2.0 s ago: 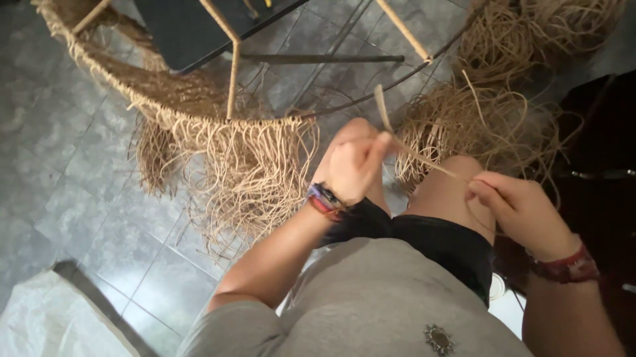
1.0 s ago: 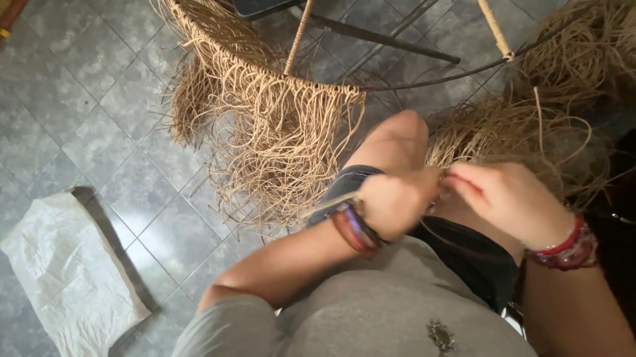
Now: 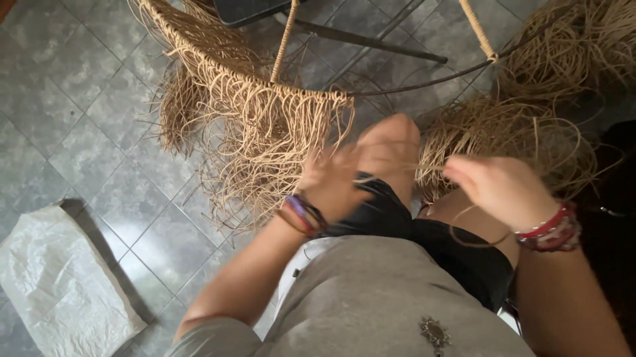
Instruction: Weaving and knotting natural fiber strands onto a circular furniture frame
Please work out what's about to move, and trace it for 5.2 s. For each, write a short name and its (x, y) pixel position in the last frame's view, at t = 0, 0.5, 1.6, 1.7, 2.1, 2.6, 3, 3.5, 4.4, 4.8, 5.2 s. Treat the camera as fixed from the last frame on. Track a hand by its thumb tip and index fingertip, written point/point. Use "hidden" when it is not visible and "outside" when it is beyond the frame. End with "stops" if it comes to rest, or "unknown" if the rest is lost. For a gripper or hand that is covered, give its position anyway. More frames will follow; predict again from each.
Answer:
tan fiber strand: (417, 166) (417, 159) (415, 166) (410, 162) (406, 145) (379, 87) (387, 126) (387, 113) (378, 118) (376, 117) (376, 132)
left hand: (371, 198)/(363, 148) (392, 169)/(396, 168) (357, 160)/(358, 159) (354, 159)/(357, 160) (351, 191)/(353, 167) (387, 128)/(367, 90) (394, 158)/(389, 157) (395, 94)/(386, 89) (381, 136)/(377, 125) (367, 175)/(383, 181) (381, 197)/(381, 205)
right hand: (448, 174)/(457, 180) (473, 175)/(448, 141) (475, 178)/(481, 184) (477, 169)/(487, 180) (454, 139)/(443, 134) (385, 86)/(388, 88) (393, 133)/(379, 131) (409, 117)/(400, 111) (387, 120)/(388, 125) (383, 119)/(380, 123) (379, 116)/(377, 121)

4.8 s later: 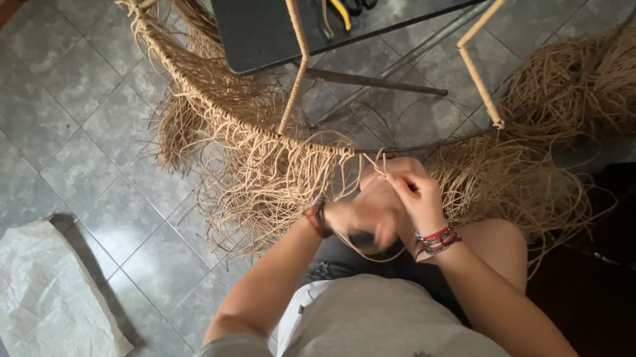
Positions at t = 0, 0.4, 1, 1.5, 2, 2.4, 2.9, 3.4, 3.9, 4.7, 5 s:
tan fiber strand: (383, 174) (383, 189) (377, 178) (375, 180) (366, 173) (361, 177) (366, 164) (363, 173) (356, 169) hidden hidden
left hand: (373, 236)/(389, 239) (386, 256)/(385, 263) (353, 248)/(358, 258) (378, 223)/(378, 236) (368, 183)/(373, 192) (362, 192)/(358, 172) (351, 123)/(354, 121) (338, 152)/(353, 146) (357, 189)/(361, 182) (466, 235)/(469, 225) (552, 269)/(557, 269)
right hand: (390, 177)/(387, 179) (386, 174)/(384, 177) (375, 173)/(374, 177) (369, 170)/(370, 185) (360, 167)/(361, 168) (362, 184)/(359, 197) (381, 191)/(377, 189) (378, 200)/(370, 203) (371, 161)/(369, 144) (472, 218)/(470, 203) (566, 234)/(583, 227)

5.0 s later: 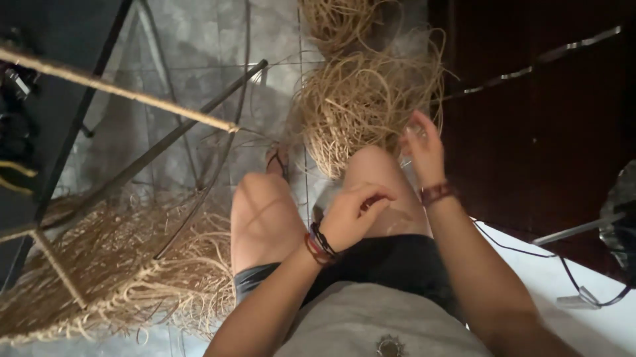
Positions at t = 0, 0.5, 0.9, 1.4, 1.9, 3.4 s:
tan fiber strand: hidden (405, 163) (428, 185) (415, 212) (402, 205) (384, 226)
left hand: (390, 201)/(396, 195) (383, 140)/(411, 157) (428, 178)/(411, 199) (408, 155)/(428, 164) (392, 228)/(379, 236) (342, 200)/(347, 182)
right hand: (409, 131)/(415, 113) (399, 170)/(413, 190) (457, 181)/(424, 194) (410, 223)/(407, 241) (442, 138)/(417, 138) (407, 152)/(397, 165)

